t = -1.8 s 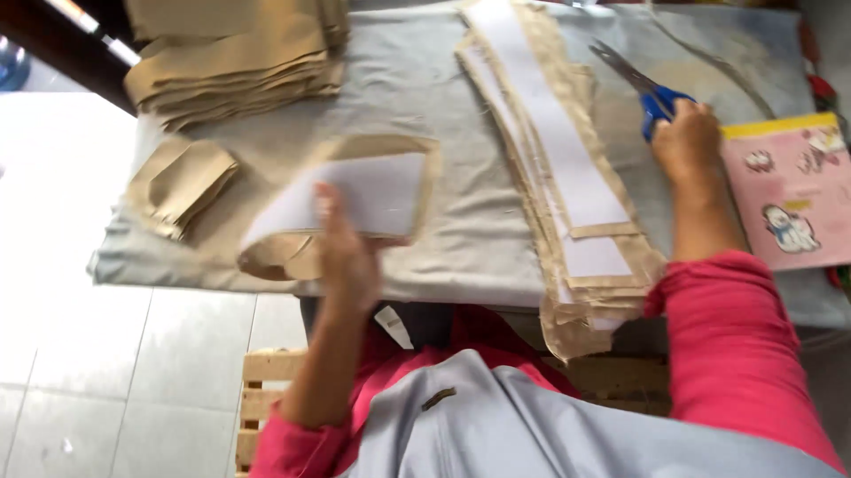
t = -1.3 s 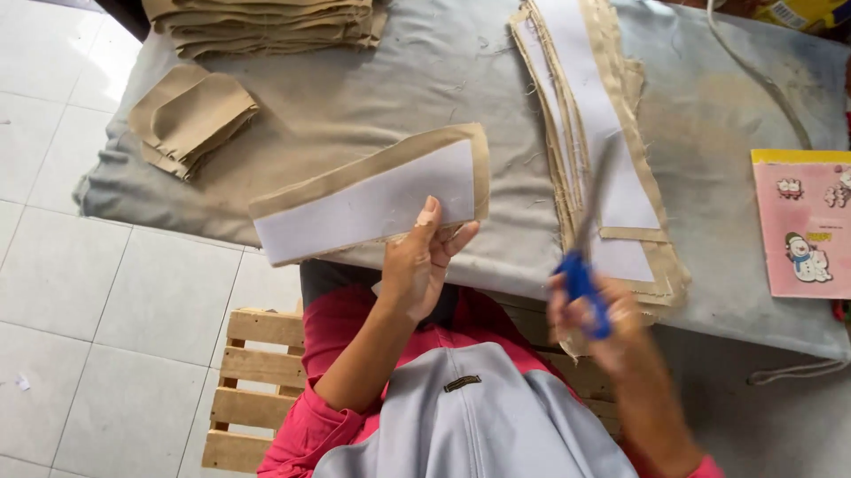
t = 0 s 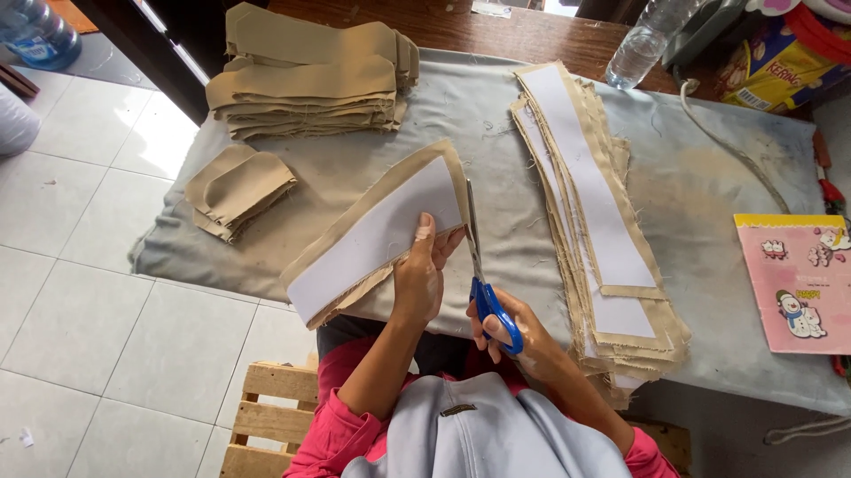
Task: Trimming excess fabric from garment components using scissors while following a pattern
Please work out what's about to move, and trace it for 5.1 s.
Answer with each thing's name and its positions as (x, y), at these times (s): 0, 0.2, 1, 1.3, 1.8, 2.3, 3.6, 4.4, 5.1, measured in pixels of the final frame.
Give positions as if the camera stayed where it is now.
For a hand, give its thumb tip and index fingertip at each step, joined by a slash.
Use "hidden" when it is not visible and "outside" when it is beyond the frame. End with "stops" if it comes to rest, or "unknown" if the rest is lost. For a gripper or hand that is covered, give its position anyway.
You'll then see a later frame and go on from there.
blue-handled scissors: (479, 276) (477, 277) (488, 298) (492, 300) (494, 305) (494, 302) (499, 296) (501, 300) (516, 302)
beige fabric collar piece with white interfacing: (372, 236) (374, 239) (381, 247) (385, 252) (385, 249) (387, 255) (389, 259) (392, 261) (401, 268)
left hand: (425, 216)/(436, 195) (425, 222)/(436, 200) (431, 236)/(452, 217) (441, 243)/(462, 226) (436, 239)/(468, 227) (446, 247)/(460, 236) (451, 270)/(453, 245) (454, 270)/(449, 244) (463, 279)/(462, 259)
right hand: (483, 316)/(467, 313) (478, 320)/(466, 319) (486, 343)/(468, 331) (483, 343)/(470, 339) (476, 344)/(481, 347) (477, 347)/(473, 340) (481, 339)/(482, 342) (479, 345)/(482, 348) (489, 348)/(487, 346)

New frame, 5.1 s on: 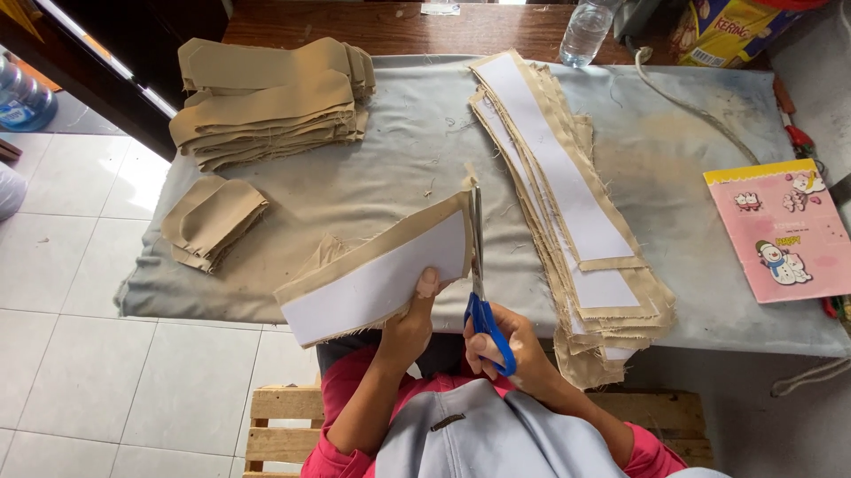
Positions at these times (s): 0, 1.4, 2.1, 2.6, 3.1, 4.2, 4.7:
blue-handled scissors: (477, 288) (488, 323) (477, 334) (480, 332) (478, 326) (490, 330) (497, 351)
beige fabric collar piece with white interfacing: (372, 272) (383, 189) (378, 202) (378, 200) (387, 201) stops
left hand: (434, 274)/(433, 255) (394, 230)/(387, 234) (389, 251)/(391, 243) (388, 249)/(388, 239) (400, 250)/(402, 239) (398, 248)/(402, 235) (387, 240)/(388, 219)
right hand: (469, 338)/(469, 337) (494, 365)/(487, 365) (485, 379)/(484, 372) (484, 376)/(490, 377) (479, 374)/(487, 372) (492, 381)/(493, 370) (502, 396)/(514, 398)

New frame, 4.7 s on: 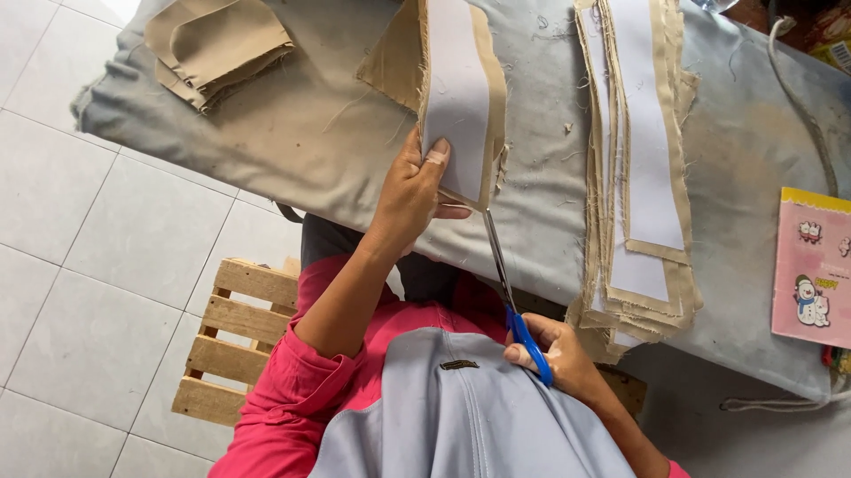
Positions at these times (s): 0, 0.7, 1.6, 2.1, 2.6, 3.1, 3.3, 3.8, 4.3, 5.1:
blue-handled scissors: (509, 303) (505, 300) (509, 286) (501, 261) (504, 273) (504, 278) (504, 278) (501, 273) (500, 272) (505, 280)
beige fabric collar piece with white interfacing: (459, 90) (453, 92) (440, 81) (459, 102) (461, 114) (469, 124) (467, 124) (473, 124) (471, 126) (478, 141)
left hand: (445, 144)/(447, 119) (441, 143)/(446, 118) (427, 141)/(429, 116) (450, 176)/(452, 162) (467, 184)/(425, 107) (482, 202)/(470, 126) (480, 201)/(467, 125) (480, 206)/(472, 129) (485, 213)/(478, 133) (482, 214)/(486, 157)
right hand: (502, 348)/(510, 352) (499, 350)/(507, 351) (507, 340)/(504, 336) (490, 310)/(495, 316) (491, 322)/(498, 324) (488, 325)/(491, 321) (487, 320)/(491, 321) (482, 318)/(484, 314) (478, 314)/(483, 311) (480, 322)/(486, 318)

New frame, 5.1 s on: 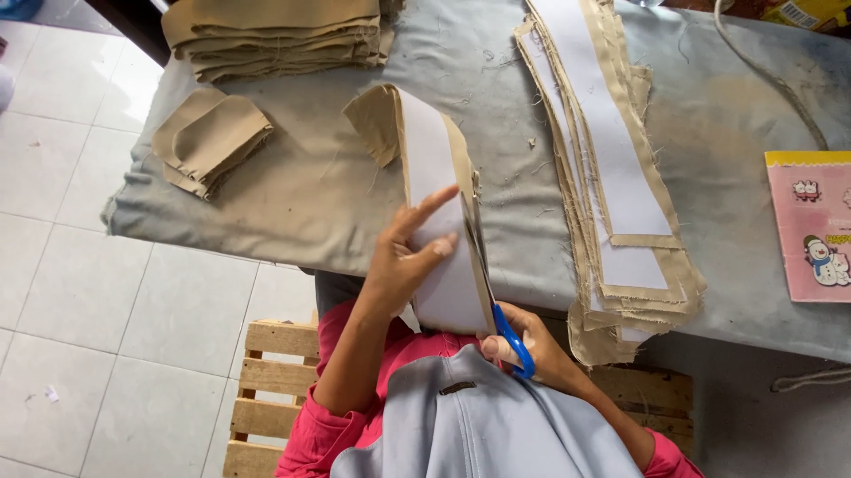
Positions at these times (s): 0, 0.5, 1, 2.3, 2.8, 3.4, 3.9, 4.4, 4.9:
blue-handled scissors: (492, 299) (489, 302) (484, 294) (481, 195) (488, 40) (489, 65) (477, 65) (476, 74) (475, 76)
beige fabric collar piece with white interfacing: (433, 179) (423, 183) (414, 183) (442, 114) outside outside outside outside outside
left hand: (452, 243)/(444, 191) (424, 206)/(420, 170) (437, 218)/(404, 159) (431, 114)/(423, 37) outside outside outside outside outside
right hand: (475, 344)/(482, 338) (488, 350)/(474, 342) (476, 342)/(475, 332) (469, 227)/(481, 252) (471, 77)/(477, 97) (476, 95)/(465, 99) (466, 99)/(463, 117) (457, 111)/(462, 116) (457, 107)/(453, 107)

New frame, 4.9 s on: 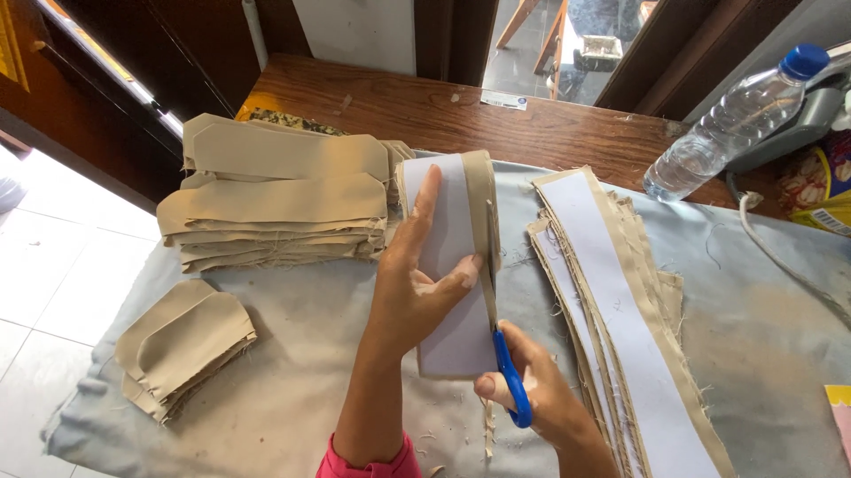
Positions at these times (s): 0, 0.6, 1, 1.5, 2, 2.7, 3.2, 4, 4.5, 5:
blue-handled scissors: (495, 321) (494, 319) (496, 320) (494, 322) (489, 324) (493, 318) (509, 316) (493, 314) (496, 294) (499, 300)
beige fabric collar piece with white interfacing: (451, 232) (449, 234) (443, 248) (444, 253) (443, 270) (454, 272) (467, 253) (466, 262) stops
left hand: (471, 260)/(435, 172) (470, 259)/(432, 173) (445, 242)/(436, 192) (458, 263)/(446, 185) (444, 242)/(447, 203) (452, 235)/(435, 192) (472, 266)/(464, 186) (457, 236)/(441, 178) (464, 233)/(455, 176) (461, 234)/(471, 188)
right hand: (474, 375)/(467, 342) (472, 371)/(477, 367) (474, 368)/(498, 378) (478, 375)/(466, 352) (467, 377)/(466, 365) (472, 361)/(472, 358) (481, 362)/(473, 345) (477, 350)/(491, 360) (491, 336)/(528, 355) (506, 344)/(535, 363)

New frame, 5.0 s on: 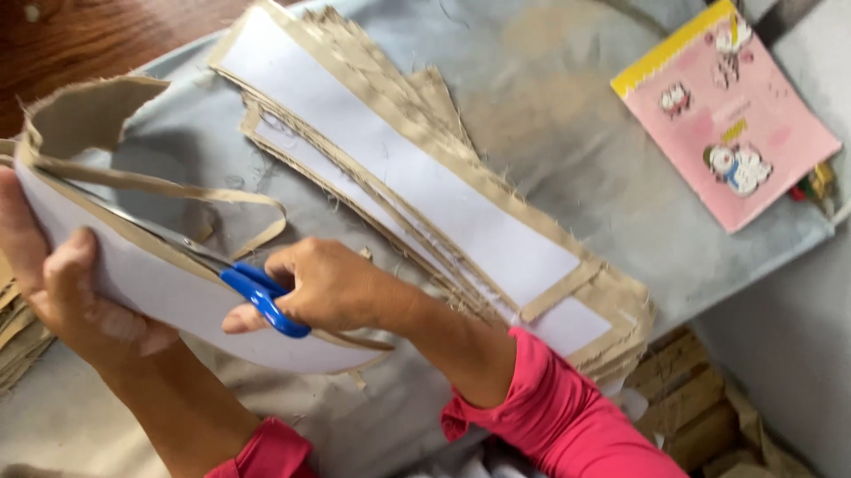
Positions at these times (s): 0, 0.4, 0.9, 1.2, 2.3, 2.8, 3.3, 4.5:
blue-handled scissors: (219, 268) (229, 263) (378, 279) (384, 293) (384, 293) (384, 293) (384, 293) (581, 447)
beige fabric collar piece with white interfacing: (133, 259) (149, 252) (19, 329) (29, 324) (82, 292) (76, 280) (88, 300) (527, 320)
stack of beige and white collar pieces: (432, 193) (432, 193) (432, 193) (432, 193) (536, 155) (732, 135) stops
left hand: (78, 240)/(5, 173) (99, 231)/(14, 170) outside outside outside outside outside (541, 358)/(523, 255)
right hand: (229, 330)/(296, 310) (229, 323)/(290, 309) (409, 342)/(421, 320) (491, 279)/(471, 281) (574, 187)/(576, 139) unknown

